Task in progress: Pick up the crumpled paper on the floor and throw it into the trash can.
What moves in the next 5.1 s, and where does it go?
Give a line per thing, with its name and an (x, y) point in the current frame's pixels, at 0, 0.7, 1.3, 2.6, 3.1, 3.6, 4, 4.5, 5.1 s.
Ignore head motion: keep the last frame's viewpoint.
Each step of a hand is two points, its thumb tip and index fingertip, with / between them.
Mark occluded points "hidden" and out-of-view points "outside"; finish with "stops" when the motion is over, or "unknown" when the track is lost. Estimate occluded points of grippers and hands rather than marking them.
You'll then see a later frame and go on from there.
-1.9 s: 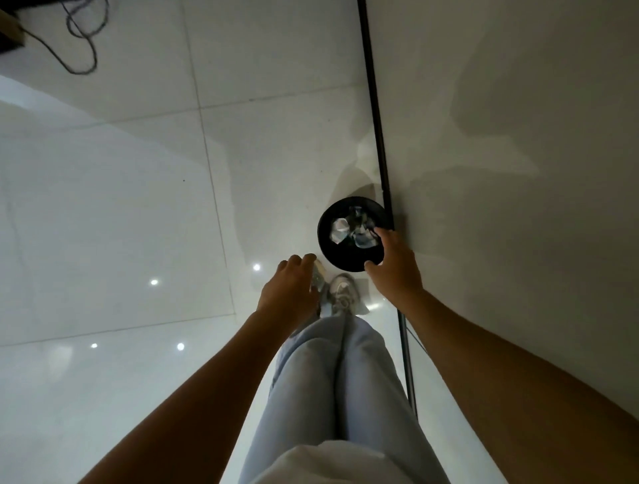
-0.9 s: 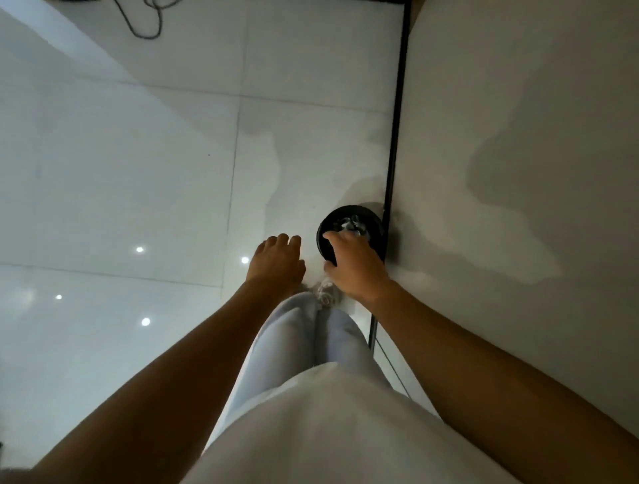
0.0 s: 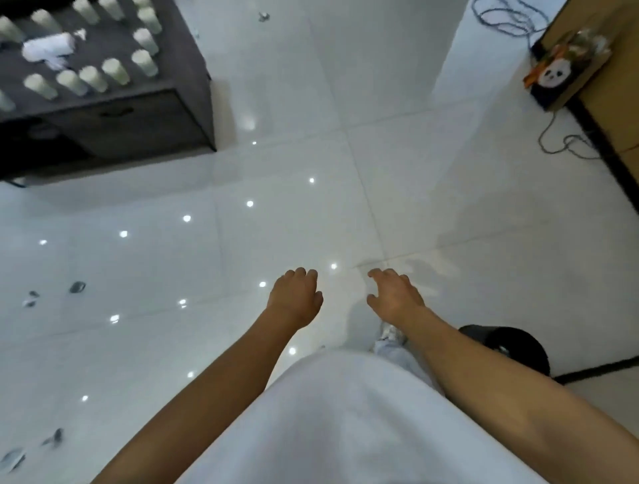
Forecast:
flattened blue-white paper cup: (12, 460) (12, 460) (12, 460) (12, 460) (12, 460) (7, 472) outside outside outside
left hand: (318, 287)/(312, 273) (83, 337)/(79, 339) outside outside outside outside outside outside outside
right hand: (370, 292)/(370, 270) (131, 285)/(125, 273) outside outside outside (16, 467)/outside outside outside outside

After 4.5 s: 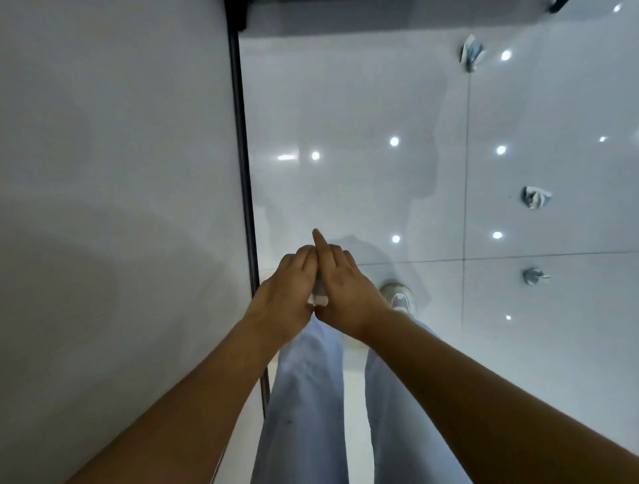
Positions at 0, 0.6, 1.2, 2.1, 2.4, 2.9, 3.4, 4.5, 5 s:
flattened blue-white paper cup: (318, 287) (297, 302) (294, 276) (442, 362) outside outside outside outside outside
crumpled blue-white paper cup: (323, 265) (323, 265) (324, 264) (501, 378) outside outside outside outside outside
left hand: (320, 297)/(324, 248) (295, 318)/(282, 289) (296, 286)/(282, 264) (411, 386)/(432, 311) outside outside outside outside outside
right hand: (309, 299)/(316, 227) (348, 309)/(346, 279) (327, 281)/(318, 262) (496, 413)/(524, 345) outside outside outside outside outside

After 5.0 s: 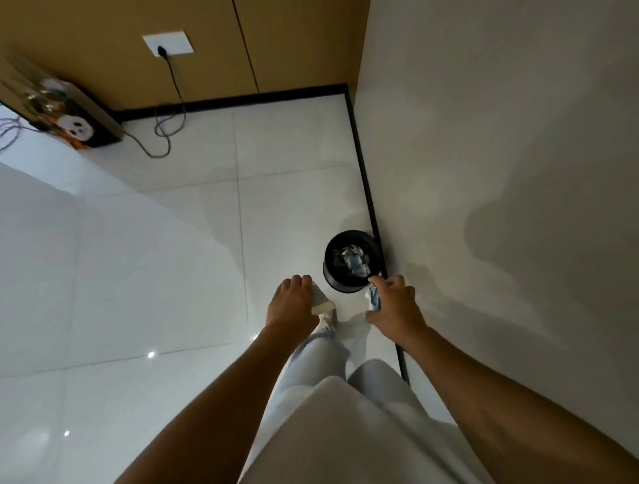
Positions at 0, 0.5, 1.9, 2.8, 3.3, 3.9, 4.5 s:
flattened blue-white paper cup: (321, 300) (328, 253) hidden hidden hidden hidden hidden
crumpled blue-white paper cup: (373, 296) (361, 235) hidden hidden hidden hidden hidden
left hand: (316, 310)/(310, 277) (331, 262)/(320, 238) (299, 245)/(287, 235) outside outside outside outside
right hand: (367, 309)/(371, 275) (356, 244)/(361, 221) (313, 248)/(306, 229) outside outside outside outside

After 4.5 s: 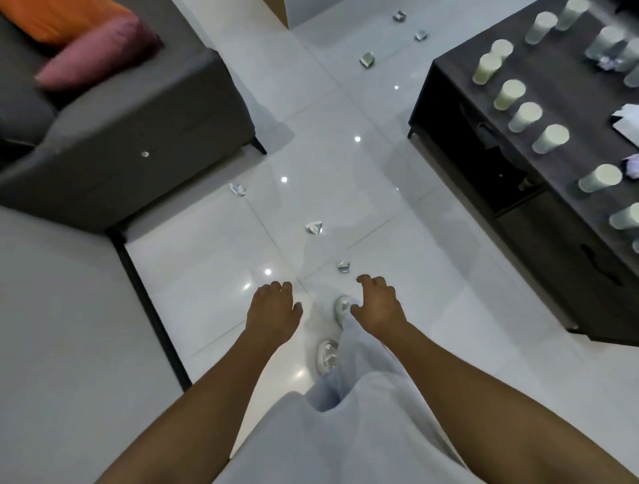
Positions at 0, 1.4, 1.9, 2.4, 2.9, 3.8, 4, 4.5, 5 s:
crumpled blue-white paper cup: (343, 267) (343, 267) (345, 265) (319, 247) (282, 224) (271, 217) (276, 219) (277, 221) (273, 203)
crumpled blue-white paper cup: (315, 229) (315, 229) (315, 229) (315, 229) (315, 229) (315, 229) (312, 226) (308, 234) (292, 220)
left hand: (297, 299)/(287, 287) (286, 219)/(288, 215) (298, 237)/(301, 234) (301, 231)/(303, 228) (283, 220)/(289, 218) (273, 219)/(274, 208) (277, 220)/(279, 209) (277, 222)/(280, 212) (272, 200)/(280, 192)
right hand: (355, 304)/(359, 278) (328, 255)/(342, 255) (334, 262)/(350, 260) (311, 244)/(324, 238) (275, 228)/(290, 214) (291, 225)/(301, 214) (304, 224)/(314, 213) (301, 230)/(309, 224) (286, 210)/(297, 205)

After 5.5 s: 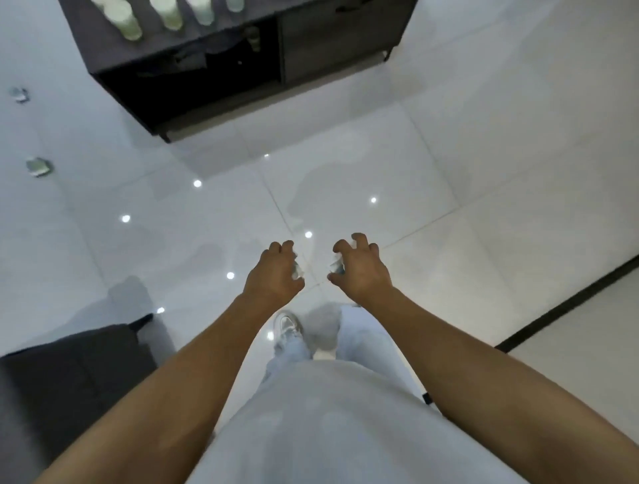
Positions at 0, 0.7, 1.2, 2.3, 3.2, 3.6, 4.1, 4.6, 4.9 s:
crumpled blue-white paper cup: (298, 269) (594, 240) outside outside outside outside hidden hidden hidden
crumpled blue-white paper cup: (338, 265) (596, 255) outside outside outside hidden hidden hidden hidden
left hand: (301, 276)/(292, 246) (597, 246)/(611, 219) outside outside outside outside outside outside outside
right hand: (333, 272)/(337, 248) (619, 256)/(632, 240) outside outside outside outside outside outside outside

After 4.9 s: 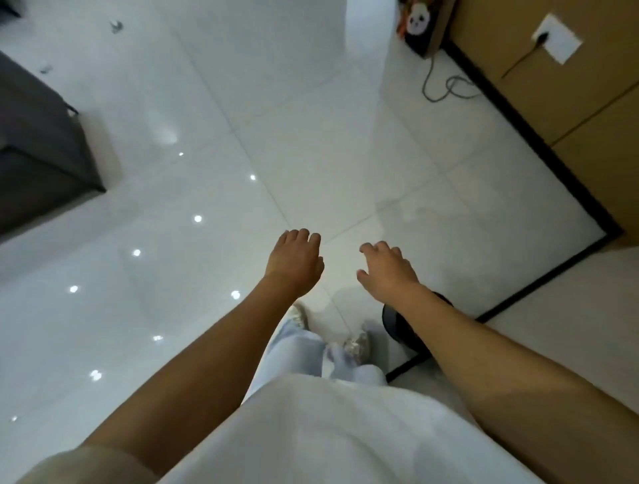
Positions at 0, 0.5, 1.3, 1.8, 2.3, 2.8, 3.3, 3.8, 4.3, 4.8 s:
left hand: (320, 253)/(314, 236) (39, 358)/(38, 348) outside outside outside outside outside outside outside outside
right hand: (359, 266)/(362, 247) (85, 330)/(86, 309) outside outside outside outside outside outside outside outside

